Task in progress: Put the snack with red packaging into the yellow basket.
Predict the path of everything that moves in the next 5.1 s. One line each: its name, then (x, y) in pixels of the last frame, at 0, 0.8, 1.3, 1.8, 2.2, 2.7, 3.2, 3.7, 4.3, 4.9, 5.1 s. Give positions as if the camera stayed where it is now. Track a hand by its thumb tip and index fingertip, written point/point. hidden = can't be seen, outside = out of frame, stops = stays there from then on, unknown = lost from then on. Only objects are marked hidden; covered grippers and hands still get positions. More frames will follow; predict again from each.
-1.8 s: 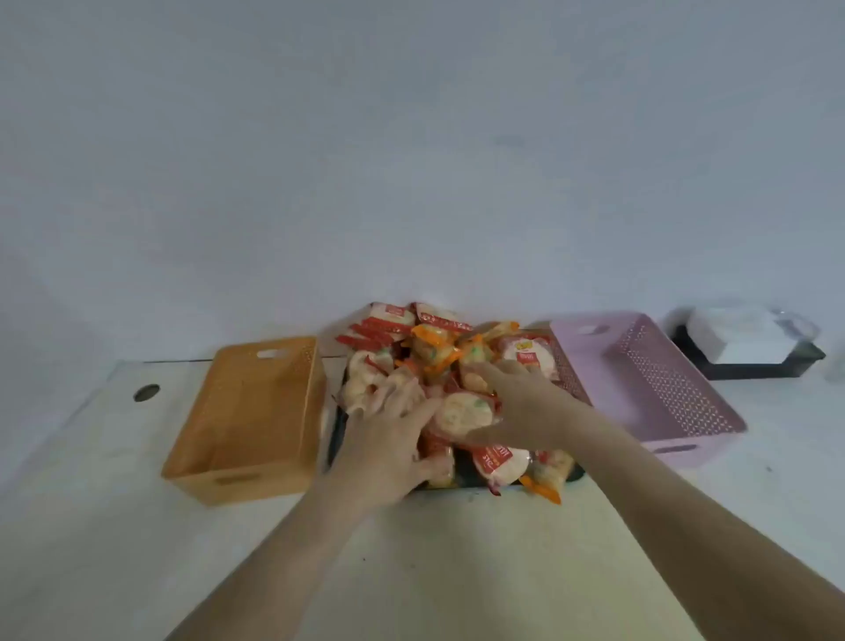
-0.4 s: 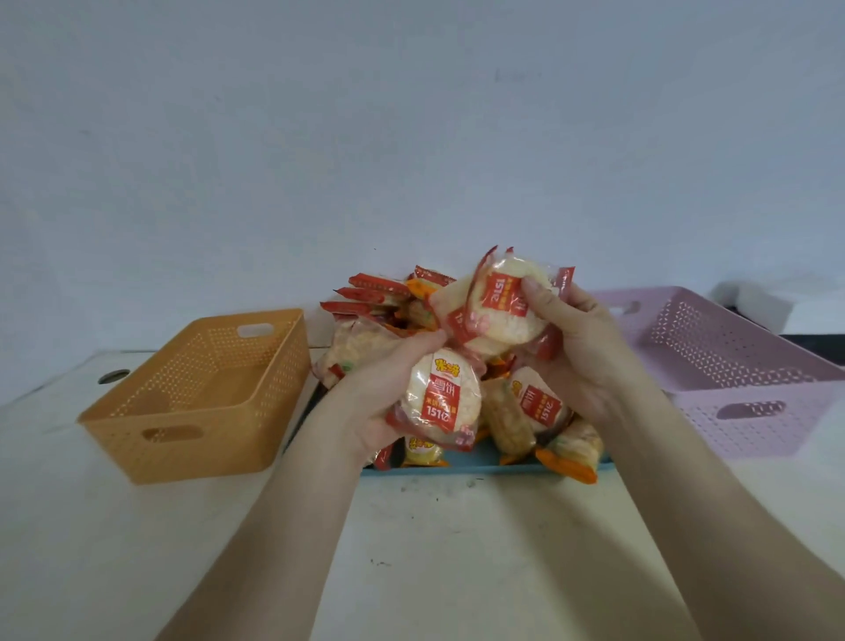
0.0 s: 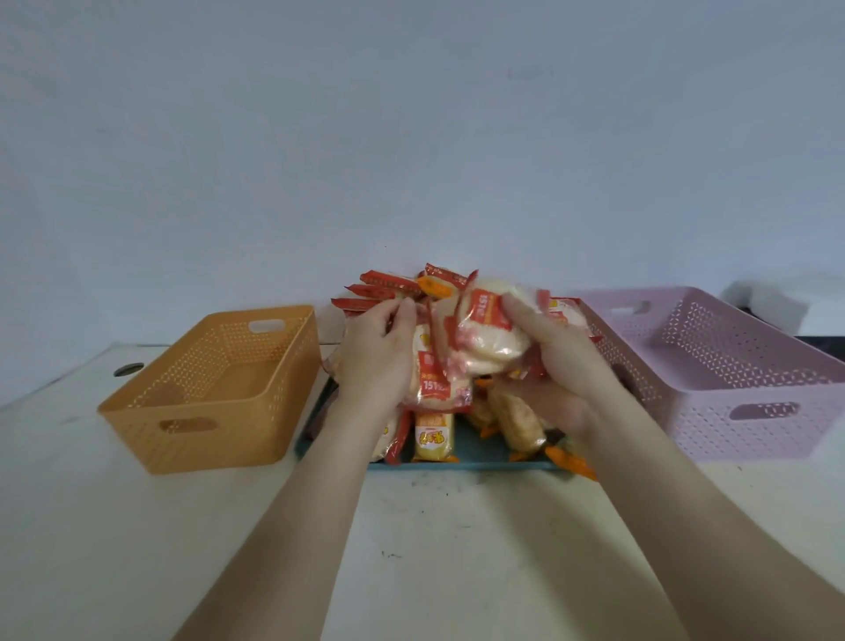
bunch of red-wrapped rice crackers: (469, 341) (195, 384) stops
bunch of red-wrapped rice crackers: hidden (343, 421) (343, 421) (371, 423) (369, 356) (386, 360) (357, 265) (242, 348) stops
bunch of red-wrapped rice crackers: hidden hidden hidden hidden hidden hidden hidden (344, 431) (354, 425) (367, 392) (368, 382)
left hand: (410, 291)/(433, 304) (361, 346)/(371, 305) (471, 431)/(448, 359) (401, 423)/(359, 374) (377, 357)/(344, 297) (409, 380)/(356, 334) (359, 295)/(335, 220) (349, 368)/(374, 338) (383, 434)/(396, 382) (372, 400)/(362, 339) (365, 400)/(349, 330)
right hand: (498, 299)/(486, 308) (407, 420)/(411, 348) (487, 356)/(507, 307) (422, 453)/(404, 372) (428, 382)/(449, 337) (433, 354)/(449, 334) (382, 277)/(383, 248) (369, 393)/(368, 360) (408, 383)/(406, 360) (392, 434)/(404, 386) (404, 453)/(413, 409)

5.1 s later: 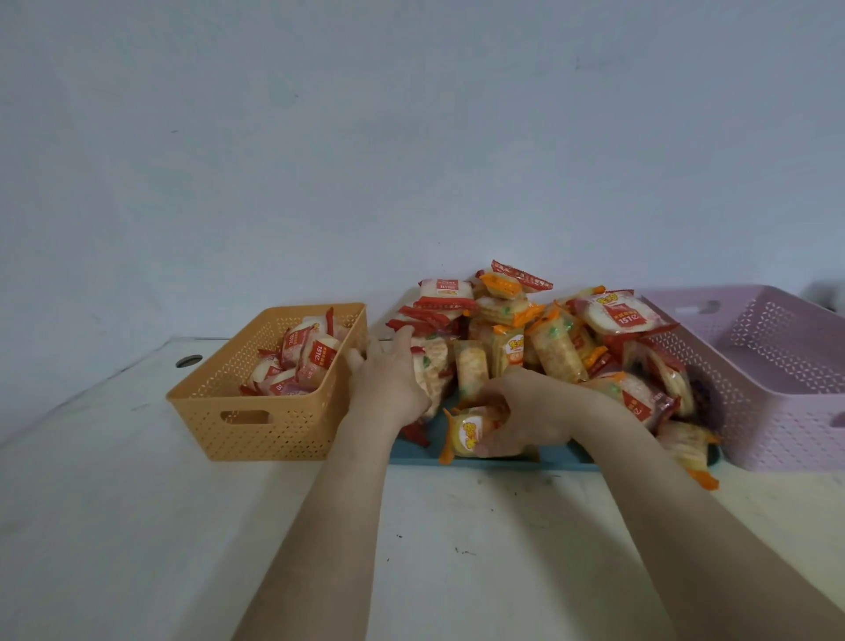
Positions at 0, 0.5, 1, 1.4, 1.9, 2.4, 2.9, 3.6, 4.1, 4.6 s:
bunch of red-wrapped rice crackers: (425, 378) (334, 280) (297, 366) stops
bunch of orange-wrapped snacks: (477, 432) (476, 417) (560, 329) (550, 341) (564, 318) (778, 234) (777, 368) stops
bunch of orange-wrapped snacks: (488, 362) (488, 362) (488, 362) (500, 337) (493, 328) (656, 254) (714, 351) stops
orange-wrapped snack: (687, 451) (687, 451) (687, 451) (687, 451) (687, 451) (687, 451) (687, 451) (664, 452) (609, 365) (594, 369)
bunch of orange-wrapped snacks: hidden hidden hidden (563, 436) (563, 436) (563, 436) (563, 436) (531, 427) (477, 403) (499, 354)
left hand: (425, 395)/(409, 325) (341, 303)/(338, 237) (527, 387)/(492, 335) (507, 355)/(482, 328) (515, 308)/(493, 294) (701, 291)/(685, 216) (630, 364)/(678, 343) (550, 444)/(546, 387) (492, 426)/(478, 392) (535, 380)/(498, 342)
right hand: (472, 449)/(476, 405) (475, 455)/(490, 419) (525, 320)/(533, 310) (524, 325)/(524, 313) (550, 286)/(529, 299) (733, 222)/(708, 205) (743, 291)/(733, 267) (695, 473)/(655, 439) (598, 341)/(600, 329) (595, 330)/(571, 336)

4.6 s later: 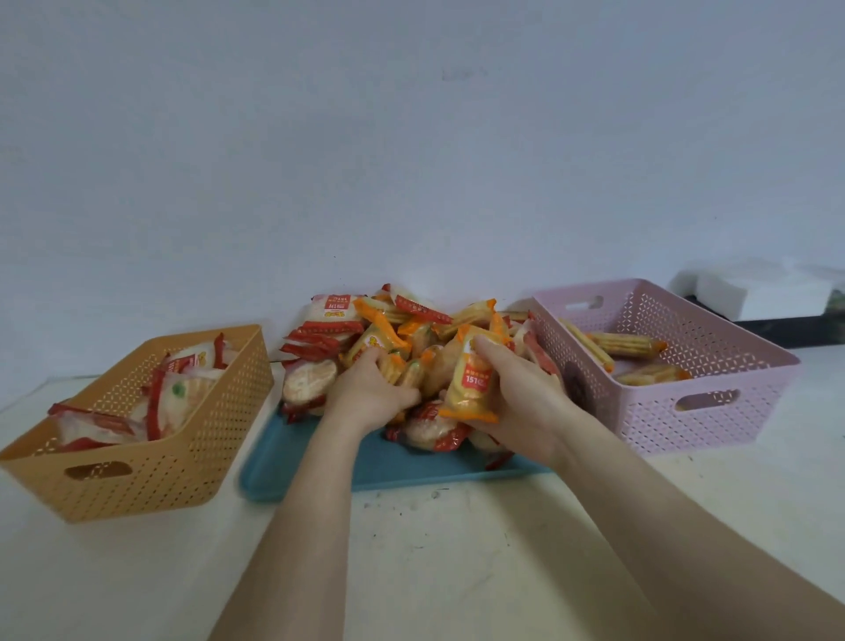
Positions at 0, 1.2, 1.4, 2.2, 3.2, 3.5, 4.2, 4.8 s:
orange-wrapped snack: (473, 377) (602, 368) (624, 366) stops
bunch of orange-wrapped snacks: (393, 367) hidden hidden (593, 337) stops
bunch of red-wrapped rice crackers: (442, 430) (442, 430) (442, 430) (456, 408) (354, 367) (149, 291) (201, 384) (201, 384)
left hand: (425, 392)/(394, 355) (570, 362)/(597, 345) (534, 400)/(537, 365) (438, 377)/(437, 387) (361, 346)/(333, 315) (151, 299)/(124, 262) (462, 399)/(417, 348) (451, 417)/(419, 360)
right hand: (470, 338)/(452, 345) (574, 355)/(567, 329) (585, 317)/(582, 309) (492, 456)/(453, 358) (391, 360)/(398, 311) (322, 364)/(326, 317) (458, 356)/(482, 306) (421, 386)/(459, 320)

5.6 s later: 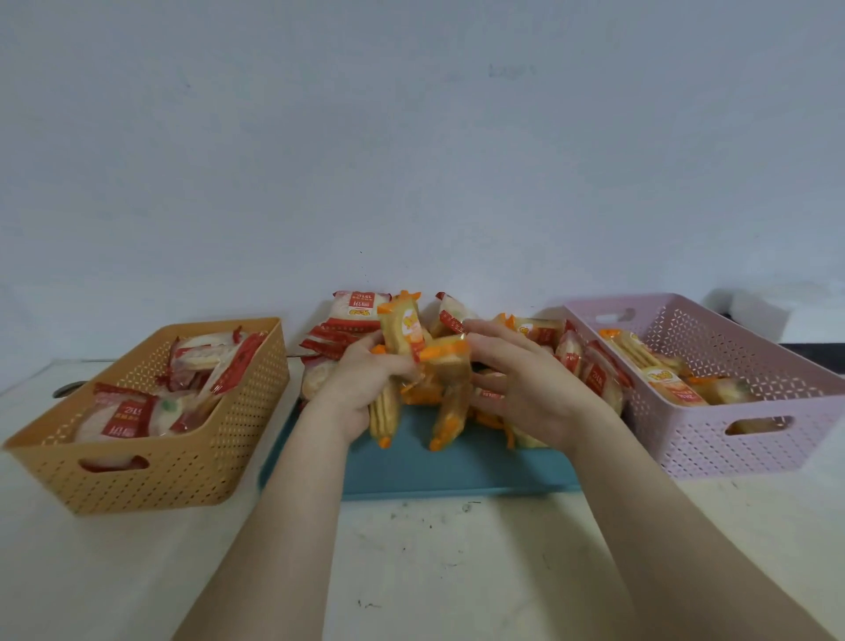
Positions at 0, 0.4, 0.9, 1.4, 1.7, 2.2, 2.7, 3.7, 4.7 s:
yellow plastic basket: (158, 418) (158, 418) (158, 418) (158, 418) (158, 418) (158, 418) (170, 422) (377, 481) (389, 506)
bunch of red-wrapped rice crackers: (218, 379) (218, 379) (218, 379) (218, 379) (218, 379) (218, 379) (218, 379) (474, 457) (433, 502)
bunch of orange-wrapped snacks: (420, 370) (417, 408) (434, 352) (676, 294) (680, 359) stops
red-wrapped rice cracker pack: hidden hidden hidden hidden hidden hidden hidden (334, 545) (364, 484)
left hand: (420, 380)/(422, 343) (440, 382)/(426, 374) (453, 346)/(443, 308) (768, 247)/(652, 230) (616, 304)/(625, 274) (329, 391)/(335, 367) (149, 472)/(174, 445) (460, 638)/(493, 628) (373, 491)/(358, 408)
right hand: (461, 343)/(455, 326) (474, 380)/(473, 393) (466, 337)/(484, 310) (730, 290)/(717, 253) (728, 286)/(703, 258) (399, 410)/(371, 396) (184, 475)/(228, 437) (469, 507)/(466, 424) (444, 521)/(396, 515)

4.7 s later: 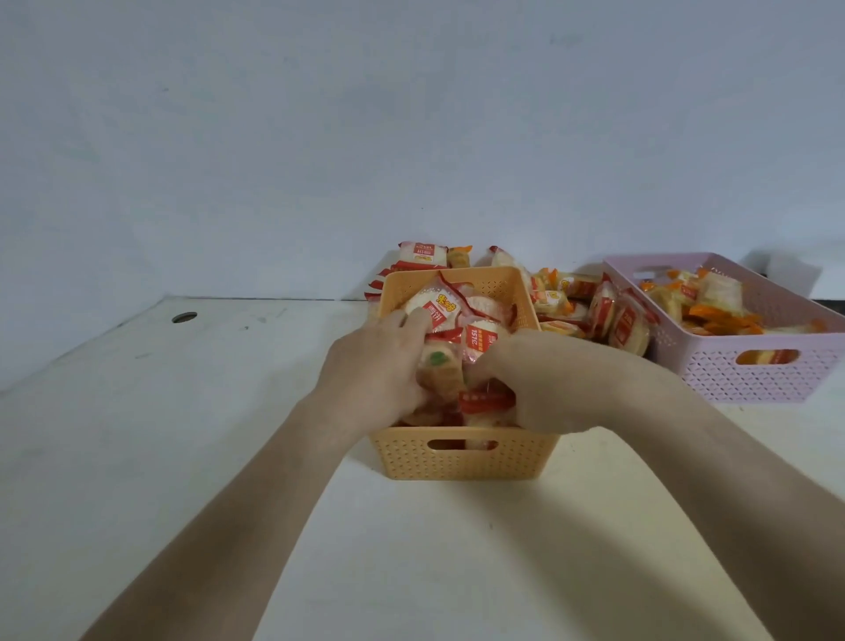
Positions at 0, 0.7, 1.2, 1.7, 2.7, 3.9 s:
bunch of red-wrapped rice crackers: (486, 394) (483, 401) (485, 405) (501, 418) stops
red-wrapped rice cracker pack: (437, 373) (428, 405) (426, 408) (405, 416) stops
red-wrapped rice cracker pack: hidden hidden hidden (490, 385) (497, 344) (480, 384)
left hand: (441, 382)/(431, 321) (426, 419)/(438, 387) (424, 414)/(441, 388) (450, 366)/(445, 397) (421, 370)/(429, 337) (450, 395)/(426, 421)
right hand: (498, 396)/(461, 393) (496, 384)/(458, 374) (502, 392)/(478, 387) (471, 335)/(478, 340) (488, 332)/(490, 288) (506, 370)/(476, 363)

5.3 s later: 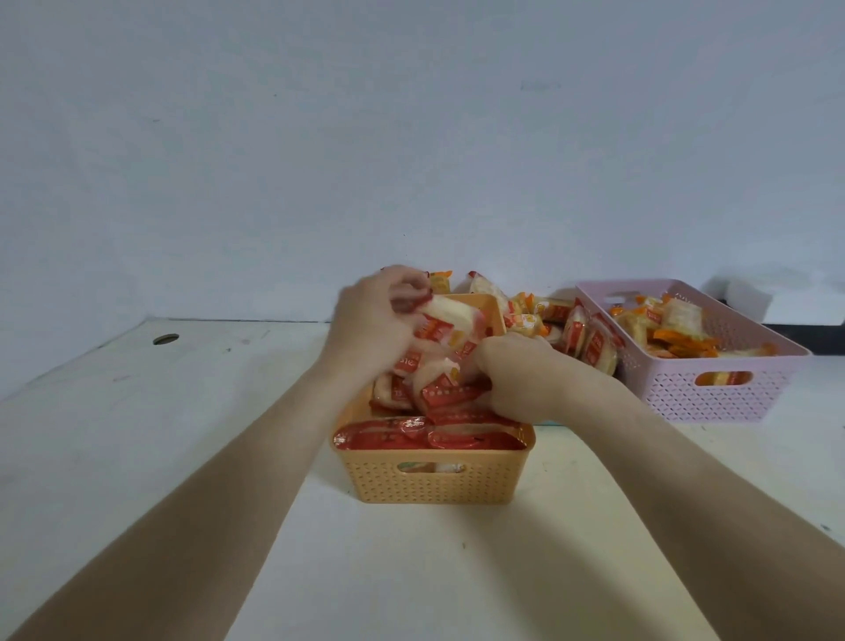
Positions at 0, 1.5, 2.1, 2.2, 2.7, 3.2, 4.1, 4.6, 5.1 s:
red-wrapped rice cracker pack: (440, 324) (417, 351) (406, 371) (403, 369) (401, 383) (402, 390) (391, 398) stops
red-wrapped rice cracker pack: hidden (440, 379) (445, 364) (445, 372) (449, 331) (461, 384) (476, 398) stops
red-wrapped rice cracker pack: hidden hidden hidden hidden hidden (445, 340) (452, 347) (453, 370) (467, 349)
left hand: (422, 320)/(437, 291) (428, 347)/(427, 370) (410, 333)/(424, 315) (409, 319)/(412, 299) (419, 393)/(413, 389) (401, 378)/(422, 375) (414, 352)/(413, 360) (402, 382)/(406, 364) (406, 358)/(423, 341)
right hand: (476, 385)/(450, 383) (454, 377)/(423, 350) (454, 376)/(442, 349) (453, 377)/(448, 357) (446, 339)/(460, 292) (465, 371)/(457, 362) (457, 339)/(431, 319) (436, 350)/(414, 328) (458, 329)/(456, 322)

